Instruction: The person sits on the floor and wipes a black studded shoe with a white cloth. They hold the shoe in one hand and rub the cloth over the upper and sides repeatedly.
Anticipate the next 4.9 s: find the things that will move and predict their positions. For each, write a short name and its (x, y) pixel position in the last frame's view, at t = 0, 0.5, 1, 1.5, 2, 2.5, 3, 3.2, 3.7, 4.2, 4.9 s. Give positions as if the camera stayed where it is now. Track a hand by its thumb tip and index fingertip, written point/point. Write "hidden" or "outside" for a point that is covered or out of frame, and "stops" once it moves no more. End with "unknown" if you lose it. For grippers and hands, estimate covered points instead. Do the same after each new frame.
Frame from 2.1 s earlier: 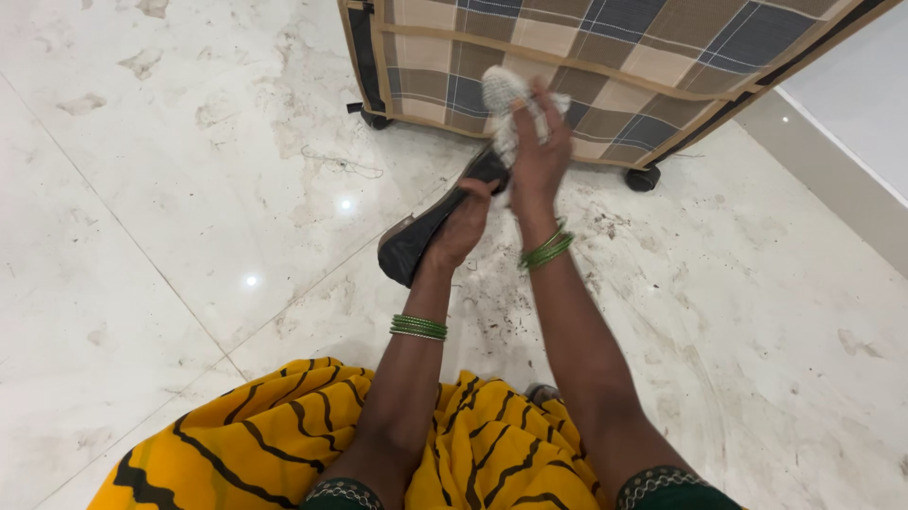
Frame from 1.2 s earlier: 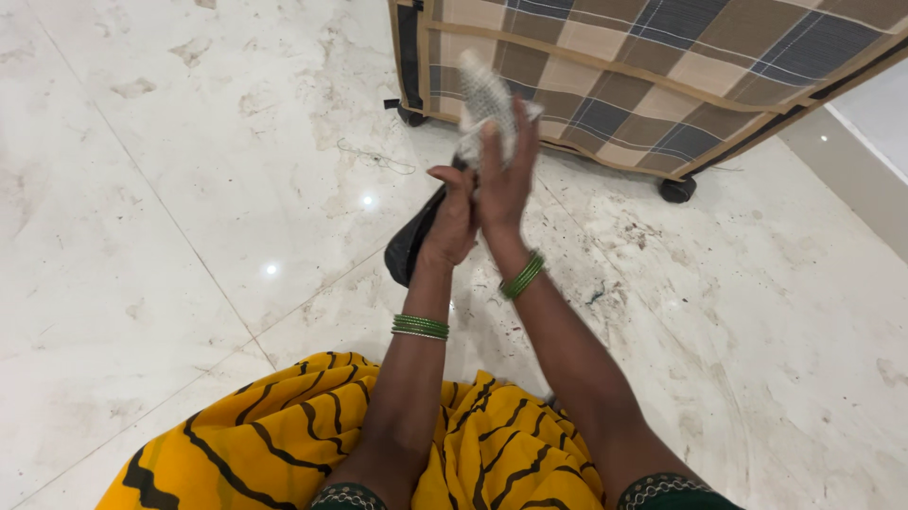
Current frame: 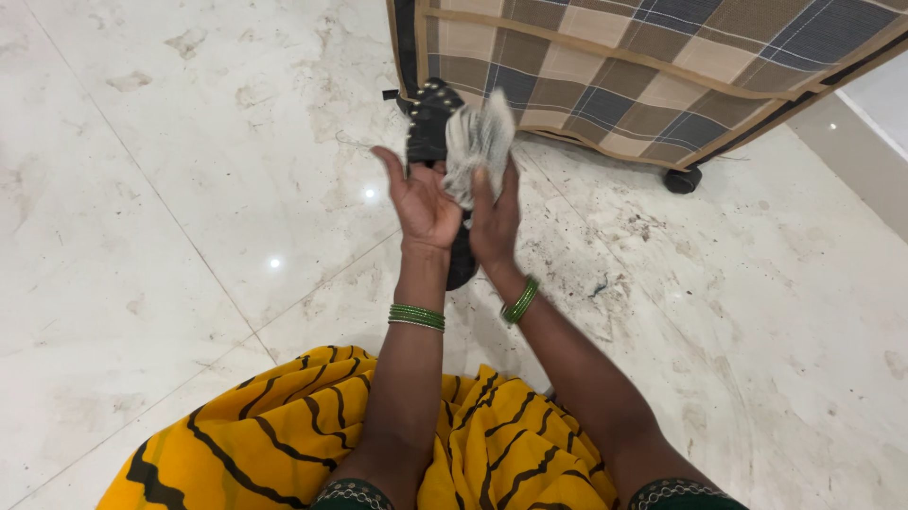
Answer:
black studded shoe: (443, 167) (445, 173) (482, 178) (420, 159) (493, 178) (449, 161) (478, 181) (442, 161) (514, 173) (439, 155) (445, 164)
white striped cloth: (480, 142) (476, 125) (491, 84) (451, 193) (504, 83) (480, 183) (485, 122) (473, 173) (528, 69) (474, 163) (463, 189)
left hand: (374, 151)/(439, 124) (365, 150)/(437, 119) (407, 145)/(479, 143) (325, 157)/(389, 118) (406, 147)/(478, 129) (372, 138)/(436, 115) (402, 144)/(470, 124) (370, 149)/(437, 116) (469, 144)/(505, 143) (361, 148)/(421, 113) (373, 144)/(435, 131)
right hand: (482, 172)/(499, 144) (478, 158)/(491, 134) (489, 86)/(492, 63) (450, 219)/(460, 192) (506, 88)/(502, 71) (483, 195)/(488, 163) (498, 142)/(509, 110) (477, 206)/(486, 167) (525, 69)/(521, 52) (477, 202)/(484, 161) (462, 210)/(455, 176)

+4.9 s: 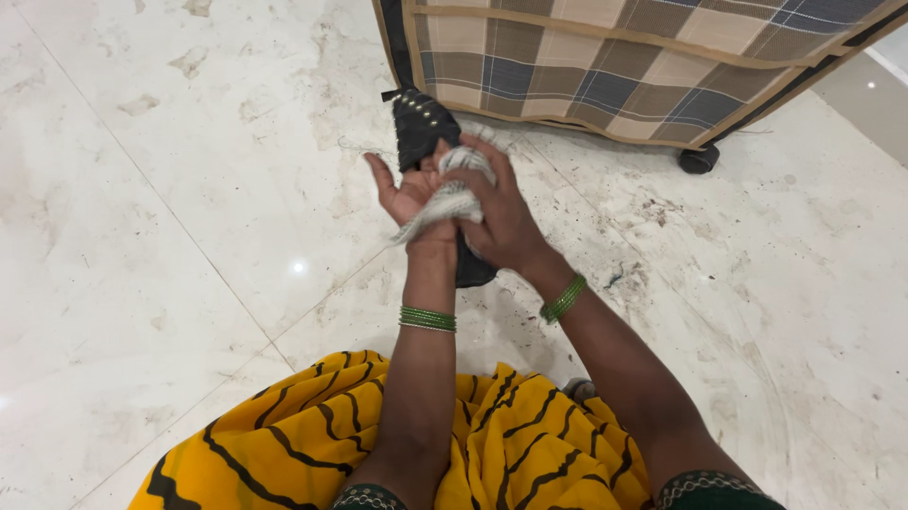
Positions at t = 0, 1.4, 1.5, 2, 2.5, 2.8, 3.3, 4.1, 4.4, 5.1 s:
black studded shoe: (437, 167) (417, 165) (421, 163) (476, 182) (496, 176) (453, 170) (491, 183) (451, 212) (457, 187) (464, 160)
white striped cloth: (454, 191) (429, 220) (438, 211) (462, 116) (512, 101) (488, 149) (508, 102) (530, 144) (533, 108) (532, 170)
left hand: (363, 154)/(424, 135) (334, 171)/(390, 138) (335, 161)/(397, 127) (393, 163)/(460, 131) (429, 138)/(494, 133) (394, 143)/(460, 125) (426, 157)/(499, 149) (443, 168)/(499, 150) (436, 156)/(521, 153) (393, 152)/(473, 118)
right hand: (456, 212)/(444, 178) (432, 260)/(442, 204) (432, 254)/(444, 197) (473, 120)/(490, 84) (519, 103)/(527, 90) (486, 162)/(494, 141) (508, 110)/(526, 83) (486, 162)/(482, 145) (554, 96)/(549, 85) (540, 167)/(531, 157)

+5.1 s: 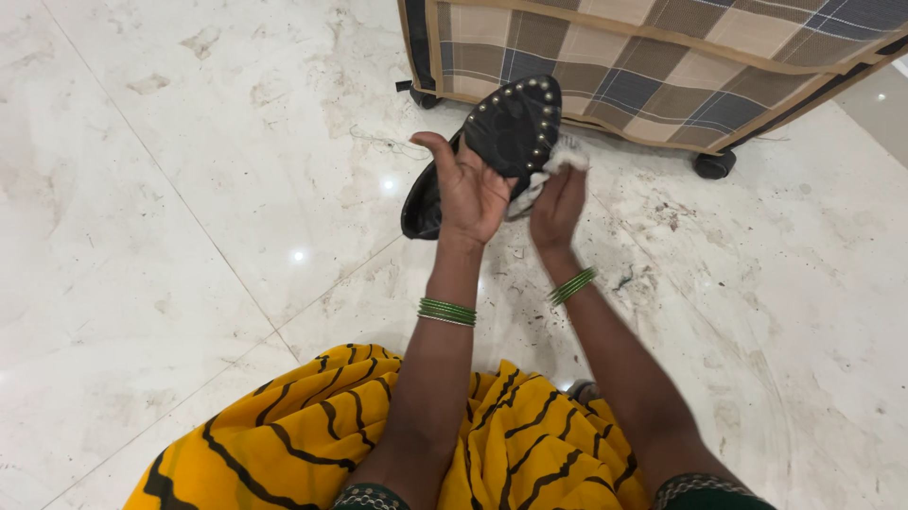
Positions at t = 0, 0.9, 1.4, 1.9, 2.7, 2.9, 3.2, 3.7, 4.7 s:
black studded shoe: (487, 153) (465, 150) (466, 142) (495, 159) (486, 157) (464, 149) (465, 147) (463, 145) (480, 168)
white striped cloth: (553, 167) (509, 175) (497, 158) (543, 76) (511, 85) (496, 146) (505, 154) (500, 157) (531, 114)
left hand: (416, 140)/(499, 110) (438, 126)/(471, 104) (420, 127)/(451, 106) (474, 128)/(501, 111) (428, 131)/(488, 107) (380, 145)/(446, 102) (401, 135)/(469, 103) (384, 143)/(465, 100) (421, 128)/(512, 123)
right hand: (563, 164)/(553, 153) (515, 178)/(523, 150) (507, 175)/(508, 142) (554, 102)/(558, 63) (520, 85)/(526, 76) (497, 167)/(507, 153) (520, 158)/(525, 142) (516, 177)/(518, 156) (550, 99)/(565, 58)

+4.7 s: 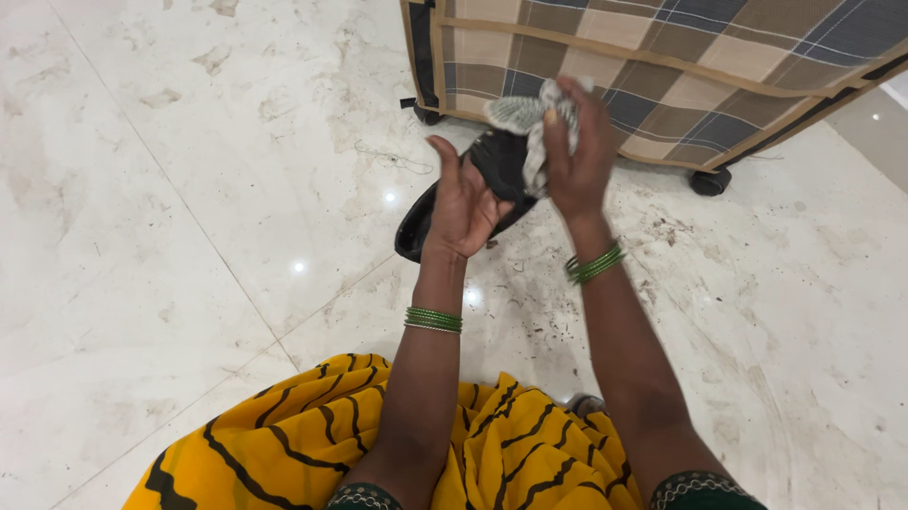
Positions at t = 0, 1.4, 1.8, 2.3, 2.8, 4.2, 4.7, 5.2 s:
black studded shoe: (485, 176) (455, 143) (450, 154) (484, 172) (488, 186) (480, 197) (503, 188) (514, 197)
white striped cloth: (536, 125) (494, 169) (500, 206) (497, 185) (483, 163) (476, 153) (570, 80) (533, 126)
left hand: (429, 136)/(518, 133) (457, 158)/(505, 173) (470, 154)/(484, 179) (457, 144)/(489, 157) (462, 146)/(495, 158) (410, 151)/(456, 138) (513, 193)/(516, 162) (512, 192)/(524, 172)
right hand: (555, 110)/(570, 71) (490, 168)/(486, 146) (490, 191)/(481, 173) (509, 123)/(507, 112) (478, 169)/(482, 142) (485, 170)/(468, 161) (590, 100)/(608, 62) (533, 144)/(545, 109)

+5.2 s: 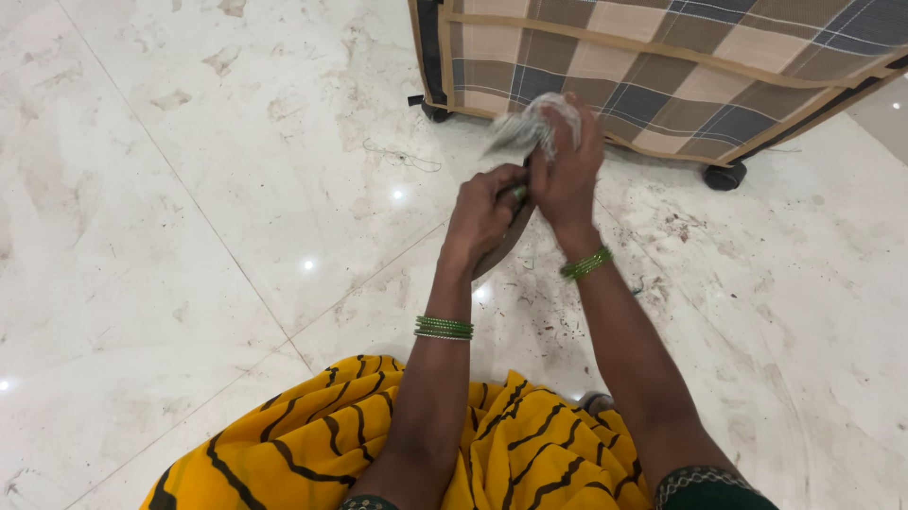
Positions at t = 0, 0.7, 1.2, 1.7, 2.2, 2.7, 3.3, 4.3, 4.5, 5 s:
black studded shoe: (518, 198) (535, 185) (492, 201) (483, 203) (498, 214) (491, 195) (515, 168) (511, 171) (527, 166) (551, 175)
white striped cloth: (536, 125) (572, 117) (496, 162) (501, 175) (515, 158) (518, 153) (563, 115) (532, 148) (599, 104) (575, 105)
left hand: (516, 193)/(527, 172) (520, 200)/(528, 180) (445, 145)/(505, 155) (457, 137)/(481, 180) (526, 189)/(518, 209) (480, 157)/(471, 191) (474, 157)/(469, 187) (467, 166)/(460, 193) (460, 170)/(468, 187) (510, 192)/(488, 217)
right hand: (536, 144)/(548, 107) (579, 98)/(569, 91) (510, 166)/(510, 149) (520, 165)/(514, 155) (532, 166)/(527, 159) (523, 165)/(529, 146) (561, 114)/(573, 110) (523, 165)/(550, 141) (621, 100)/(616, 104) (629, 112)/(606, 109)

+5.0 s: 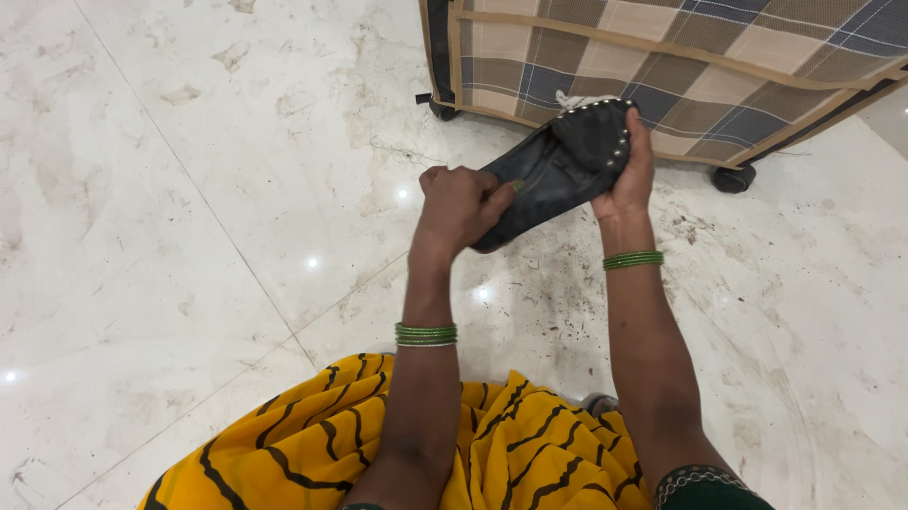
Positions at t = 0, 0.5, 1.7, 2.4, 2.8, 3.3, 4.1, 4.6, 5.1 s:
black studded shoe: (553, 173) (511, 169) (493, 191) (474, 201) (473, 203) (493, 178) (478, 163) (504, 173) (476, 178)
white striped cloth: (579, 102) (589, 124) (551, 77) (534, 124) (543, 115) (549, 102) (498, 149) (514, 73) (480, 160)
left hand: (511, 190)/(488, 215) (494, 155)/(493, 150) (470, 160)/(526, 160) (472, 157)/(539, 150) (478, 163)/(536, 166) (439, 165)/(520, 142) (388, 158)/(462, 112) (417, 156)/(499, 134) (384, 157)/(458, 125)
right hand: (633, 110)/(610, 107) (650, 115)/(615, 95) (570, 80)/(565, 58) (524, 155)/(521, 131) (529, 123)/(531, 112) (577, 112)/(569, 95) (526, 166)/(532, 129) (533, 70)/(529, 36) (509, 168)/(512, 128)

